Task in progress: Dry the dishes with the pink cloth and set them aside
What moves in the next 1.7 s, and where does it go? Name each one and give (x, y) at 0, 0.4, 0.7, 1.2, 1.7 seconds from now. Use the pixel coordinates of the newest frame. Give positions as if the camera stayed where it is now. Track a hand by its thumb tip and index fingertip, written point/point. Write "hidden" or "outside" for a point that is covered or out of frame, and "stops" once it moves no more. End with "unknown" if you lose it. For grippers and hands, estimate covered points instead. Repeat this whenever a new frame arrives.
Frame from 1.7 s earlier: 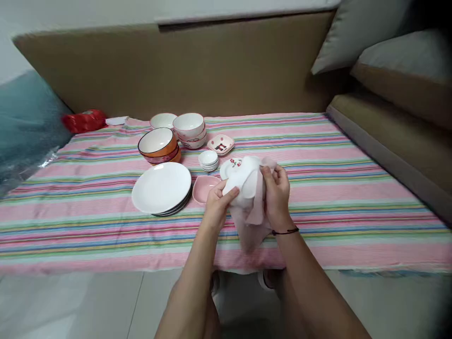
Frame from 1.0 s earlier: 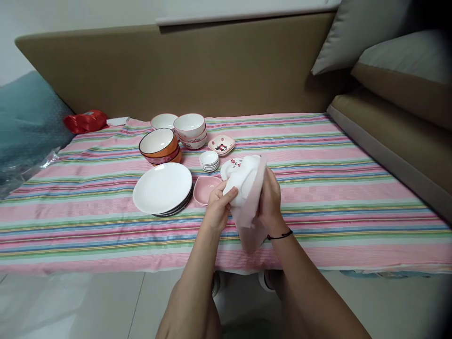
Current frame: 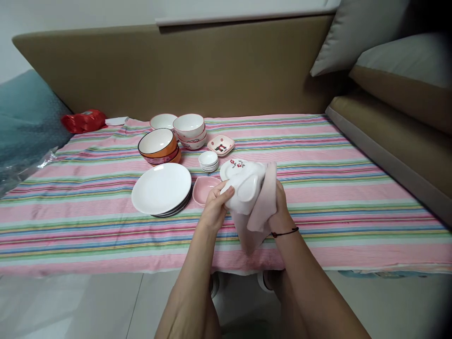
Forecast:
pink cloth: (258, 212) (245, 209) (255, 212) (248, 210) hidden
green and white leaf-shaped dish: (244, 186) (231, 173) (239, 185) (232, 184) (238, 182)
left hand: (236, 188)/(240, 180) (233, 186)/(224, 174) (240, 191)/(234, 177) (228, 185)/(224, 177) (228, 184)/(223, 179)
right hand: (262, 173)/(258, 175) (244, 180)/(243, 168) (257, 174)/(255, 181) (252, 175)/(248, 176) unknown

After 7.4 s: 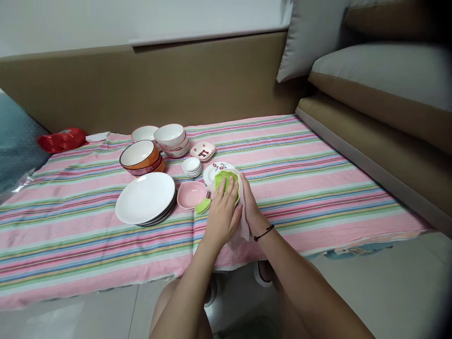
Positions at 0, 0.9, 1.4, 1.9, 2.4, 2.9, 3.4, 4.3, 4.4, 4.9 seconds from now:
pink cloth: hidden (229, 217) (235, 217) (243, 219) (240, 222) (241, 214) (238, 218) (233, 202) stops
green and white leaf-shaped dish: (227, 186) (244, 186) (249, 185) (245, 185) (239, 187) (227, 181) (233, 177) (342, 156) (348, 160) (348, 161)
left hand: (240, 206)/(239, 182) (193, 188)/(209, 191) (225, 189)/(234, 212) (238, 198)/(239, 207) (234, 202)/(233, 202) (231, 193)/(232, 203) (244, 194)/(244, 208) (258, 214)/(262, 202) (257, 214)/(261, 202) (254, 214)/(260, 202)

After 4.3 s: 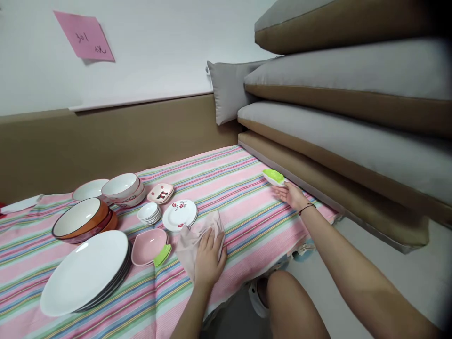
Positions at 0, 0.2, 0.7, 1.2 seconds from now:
right hand: (284, 184)/(278, 187) (294, 181)/(288, 185) (293, 178)/(290, 181) unknown

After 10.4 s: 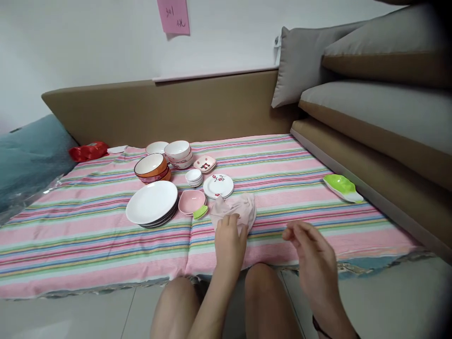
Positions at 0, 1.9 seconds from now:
pink cloth: (234, 211) outside
left hand: (244, 224)/(241, 216) outside
right hand: (298, 228)/(293, 231) outside/(255, 323)

